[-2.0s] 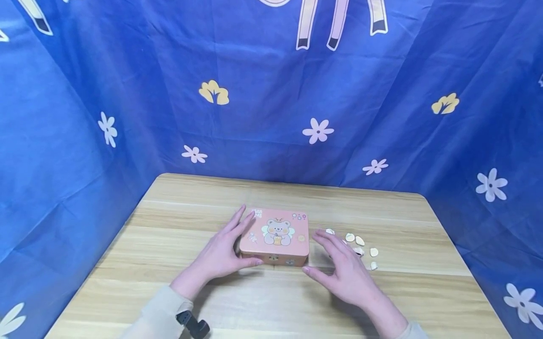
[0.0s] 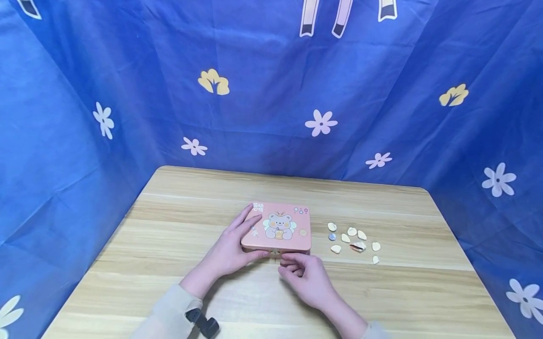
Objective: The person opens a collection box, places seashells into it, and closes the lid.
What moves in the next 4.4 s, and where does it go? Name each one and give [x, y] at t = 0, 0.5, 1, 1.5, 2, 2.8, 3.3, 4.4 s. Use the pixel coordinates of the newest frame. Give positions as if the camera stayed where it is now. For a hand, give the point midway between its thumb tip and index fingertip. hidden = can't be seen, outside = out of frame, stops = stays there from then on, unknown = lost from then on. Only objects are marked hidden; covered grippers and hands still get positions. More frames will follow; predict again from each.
left hand: [250, 235] [251, 235] [250, 234] [250, 234] [250, 234] [250, 233] [249, 231] [246, 224]
right hand: [265, 265] [262, 265] [259, 265] [256, 263] [257, 262] [257, 261] [257, 259] [259, 253]

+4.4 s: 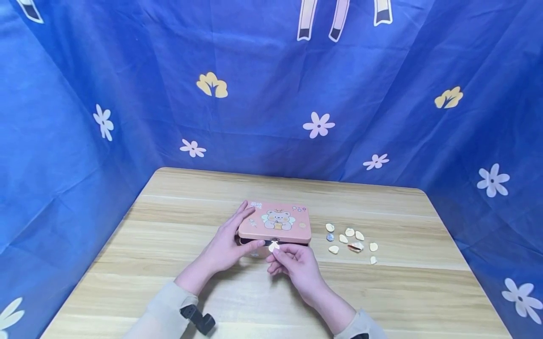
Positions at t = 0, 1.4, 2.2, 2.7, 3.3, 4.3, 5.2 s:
pink tin box with hinged lid: [274, 230] [274, 230] [276, 230] [276, 229] [276, 227] [277, 223] [276, 218]
left hand: [245, 225] [241, 213] [241, 204] [241, 199] [239, 196] [242, 192] [242, 190]
right hand: [257, 254] [265, 244] [291, 232] [298, 217] [292, 210] [292, 204] [290, 199]

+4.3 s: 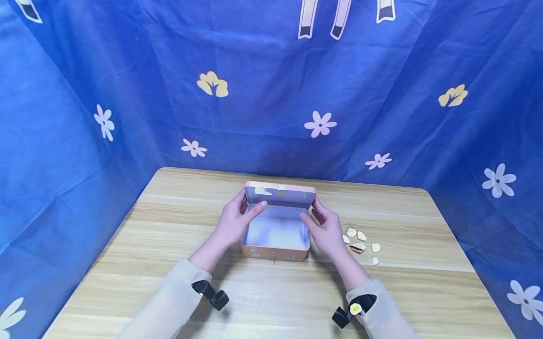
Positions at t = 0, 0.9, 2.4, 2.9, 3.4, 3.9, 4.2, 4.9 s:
right hand: [293, 205] [292, 199] [289, 193] stops

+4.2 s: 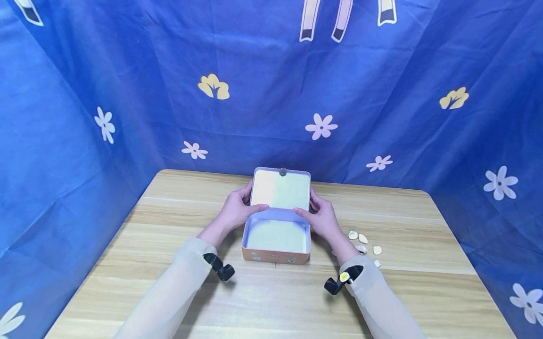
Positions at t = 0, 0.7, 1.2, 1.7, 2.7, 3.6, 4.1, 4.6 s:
left hand: [246, 192] [248, 192] [247, 194] [247, 193] [248, 214] [243, 231] stops
right hand: [288, 197] [288, 199] [287, 200] [287, 200] [312, 215] [316, 237] [319, 248] [320, 254]

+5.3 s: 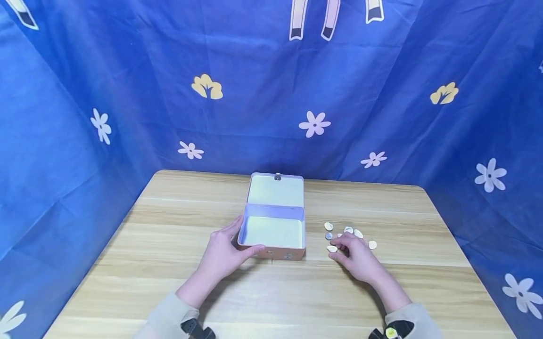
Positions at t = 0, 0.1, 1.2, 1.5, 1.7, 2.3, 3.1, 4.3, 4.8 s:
small white seashell: [332, 249] [332, 249] [331, 234] [324, 228] [317, 225] [294, 221] [273, 218] [273, 240] [273, 240]
right hand: [316, 251] [315, 251] [314, 236] [307, 230] [299, 227] [278, 223] [257, 221] [252, 226] [272, 217]

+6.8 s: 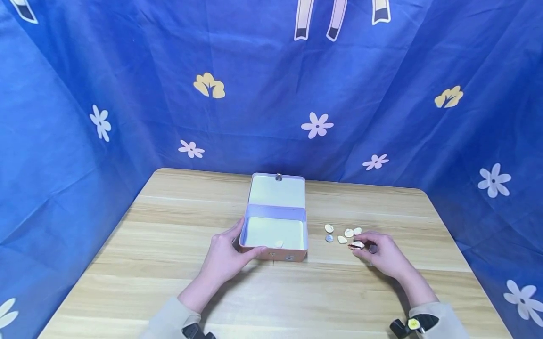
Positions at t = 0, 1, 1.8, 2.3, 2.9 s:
long brown and white seashell: [356, 245] [350, 237] [322, 226] [303, 218] [286, 216]
right hand: [339, 248] [332, 242] [304, 228] [285, 221] [267, 219]

